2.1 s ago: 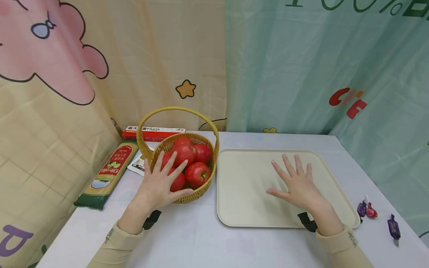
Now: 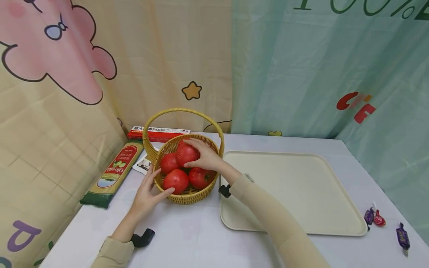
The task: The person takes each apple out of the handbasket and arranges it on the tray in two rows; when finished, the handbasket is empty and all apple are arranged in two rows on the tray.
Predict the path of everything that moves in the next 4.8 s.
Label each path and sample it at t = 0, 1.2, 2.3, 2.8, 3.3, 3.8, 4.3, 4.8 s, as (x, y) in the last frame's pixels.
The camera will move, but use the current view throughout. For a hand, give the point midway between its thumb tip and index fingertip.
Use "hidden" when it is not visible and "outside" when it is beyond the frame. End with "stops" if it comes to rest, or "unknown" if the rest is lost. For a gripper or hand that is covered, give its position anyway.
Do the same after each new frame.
red apple: (188, 153) (247, 148) (249, 160) stops
red apple: (200, 177) (200, 177) (200, 177) (200, 177) (200, 177) (198, 178) (198, 176) (225, 151)
right hand: (182, 153) (248, 146) (250, 152) (230, 143) (194, 170) (191, 176) (191, 175) (220, 151)

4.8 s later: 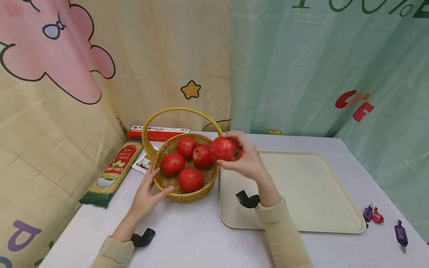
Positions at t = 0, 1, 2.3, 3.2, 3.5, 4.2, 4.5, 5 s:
red apple: (224, 150) (289, 155) (286, 157) stops
red apple: (190, 180) (190, 180) (190, 180) (188, 179) (187, 179) (201, 165) (233, 148) (305, 138)
right hand: (219, 149) (289, 149) (235, 134) (177, 179) (179, 179) (194, 164) (230, 149) (304, 138)

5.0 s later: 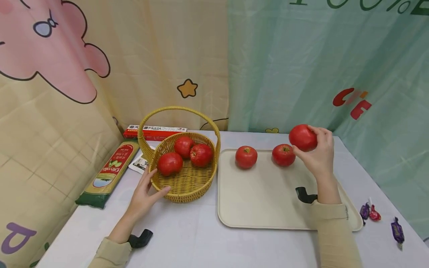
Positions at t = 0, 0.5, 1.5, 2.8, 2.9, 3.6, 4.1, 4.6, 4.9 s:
red apple: (303, 138) (318, 151) (318, 160) stops
red apple: (200, 155) (200, 155) (200, 155) (199, 155) (197, 155) (191, 161) (189, 170) (202, 163) (235, 163)
right hand: (302, 137) (319, 149) (320, 143) (191, 152) (189, 154) (186, 163) (185, 170) (198, 164) (232, 165)

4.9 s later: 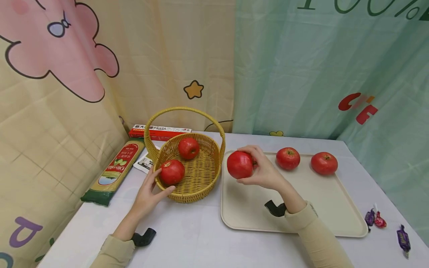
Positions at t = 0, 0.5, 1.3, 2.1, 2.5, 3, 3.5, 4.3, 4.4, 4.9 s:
red apple: (240, 165) (253, 186) (252, 194) stops
red apple: (172, 172) (172, 172) (172, 172) (172, 172) (172, 172) (172, 173) (171, 172) (201, 171) (213, 173) (274, 173)
right hand: (236, 166) (248, 188) (244, 189) (192, 154) (177, 160) (170, 165) (169, 171) (197, 172) (208, 174) (269, 175)

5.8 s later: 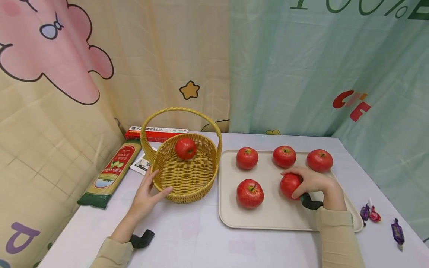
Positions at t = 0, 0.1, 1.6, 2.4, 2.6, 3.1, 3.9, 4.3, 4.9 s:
red apple: (186, 149) (186, 149) (186, 149) (186, 149) (186, 149) (185, 149) (178, 165) (173, 160) (249, 157)
right hand: (287, 187) (289, 187) (234, 152) (176, 138) (178, 135) (176, 140) (169, 164) (165, 160) (244, 158)

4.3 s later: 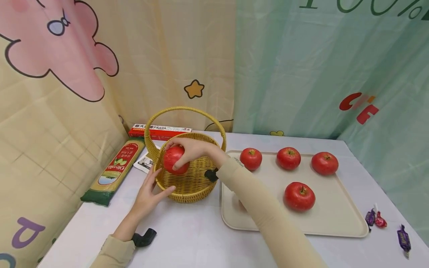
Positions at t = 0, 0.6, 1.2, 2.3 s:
red apple: (176, 159) (254, 158) (332, 173) hidden
right hand: (168, 159) (249, 159) (330, 169) unknown

